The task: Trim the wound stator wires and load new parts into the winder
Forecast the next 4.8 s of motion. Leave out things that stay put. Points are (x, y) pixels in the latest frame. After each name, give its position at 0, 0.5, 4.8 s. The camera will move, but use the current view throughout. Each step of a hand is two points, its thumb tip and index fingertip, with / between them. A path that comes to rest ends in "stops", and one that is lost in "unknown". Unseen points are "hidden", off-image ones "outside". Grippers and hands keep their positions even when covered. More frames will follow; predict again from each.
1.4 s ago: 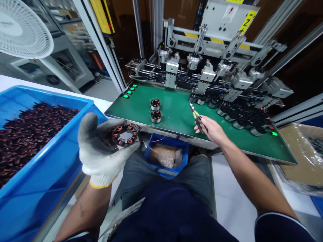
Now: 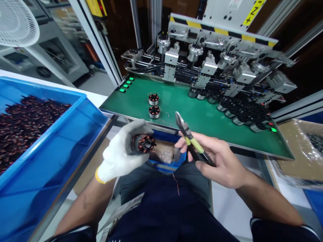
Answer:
wire cutters with yellow-black handles: (191, 141) (157, 153) (197, 110)
copper-wound stator: (144, 143) (149, 157) hidden
left hand: (148, 153)/(142, 121) (144, 164)/(153, 133) (158, 115)/(144, 95)
right hand: (194, 163)/(178, 137) (173, 172)/(142, 151) (186, 178)/(178, 174)

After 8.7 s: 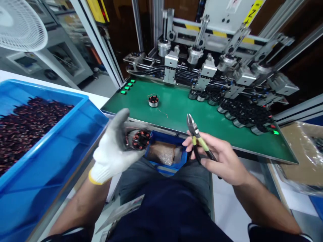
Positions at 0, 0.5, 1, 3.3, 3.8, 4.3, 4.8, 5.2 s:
wire cutters with yellow-black handles: (198, 141) (156, 144) (158, 172) hidden (191, 114) (187, 108) (193, 111) (193, 111)
copper-wound stator: (139, 139) (139, 145) (138, 151) (42, 148) hidden hidden hidden hidden
copper-wound stator: (153, 101) (153, 101) (153, 101) (153, 101) (153, 101) (153, 101) (152, 102) (151, 139)
right hand: (196, 161)/(184, 140) (169, 163)/(138, 138) (167, 200)/(137, 173) unknown

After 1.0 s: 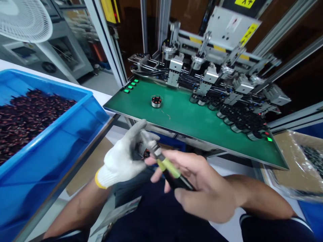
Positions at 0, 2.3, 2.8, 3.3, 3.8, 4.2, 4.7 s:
wire cutters with yellow-black handles: (168, 168) hidden (192, 117) (189, 111) (196, 114) stops
copper-wound stator: (143, 149) (43, 141) hidden hidden hidden hidden hidden
copper-wound stator: (156, 101) (156, 101) (156, 101) (156, 101) (155, 103) (156, 137) (145, 136)
left hand: (151, 158)/(144, 121) (39, 144)/(57, 136) unknown

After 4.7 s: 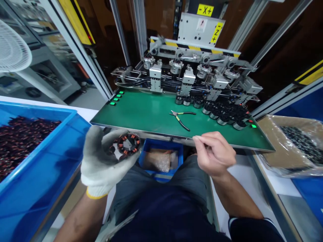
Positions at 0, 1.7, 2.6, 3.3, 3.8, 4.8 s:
wire cutters with yellow-black handles: (179, 116) (167, 165) (145, 148) (141, 148) (131, 195) (152, 170)
copper-wound stator: (128, 144) (119, 141) (141, 160) (141, 165) (141, 157) (137, 159)
left hand: (136, 151)/(99, 121) (132, 149)/(84, 120) (138, 171)/(136, 131) (138, 173)/(140, 145) (142, 175)/(133, 130) (134, 170)/(127, 127)
right hand: (196, 138)/(195, 140) (166, 182)/(158, 162) (158, 161)/(127, 144) (154, 167)/(126, 147) (163, 193)/(117, 190) (162, 196)/(149, 194)

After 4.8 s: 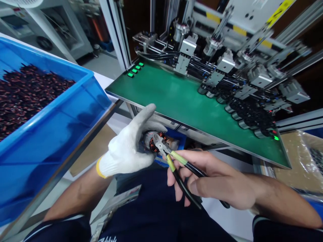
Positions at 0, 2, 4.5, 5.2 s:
wire cutters with yellow-black handles: (174, 159) (166, 94) hidden hidden
right hand: (190, 193)/(172, 184) (165, 99)/(168, 92) (281, 195)/(273, 188) outside

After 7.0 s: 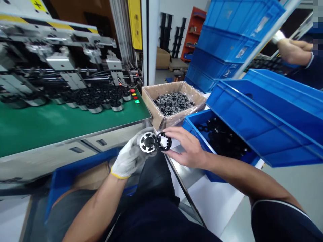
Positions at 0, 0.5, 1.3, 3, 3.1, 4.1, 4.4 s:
bare steel stator core: (148, 142) (153, 139) (153, 141) (182, 148) (187, 158) (154, 134) (153, 135)
black plastic stator end cap: (164, 141) (168, 141) (162, 144) (184, 147) (189, 157) (156, 133) hidden
black plastic stator end cap: hidden hidden hidden hidden hidden (264, 70) (171, 139)
left hand: (141, 146)/(148, 133) (145, 136)/(153, 122) (164, 151)/(160, 125) (185, 149)/(185, 140) (186, 162)/(189, 153) (162, 143)/(157, 122) (141, 131)/(156, 120)
right hand: (165, 150)/(164, 135) (167, 149)/(165, 132) (164, 149)/(164, 135) (186, 107)/(191, 97) (216, 81)/(219, 83) (246, 76)/(262, 68) (167, 149)/(167, 127)

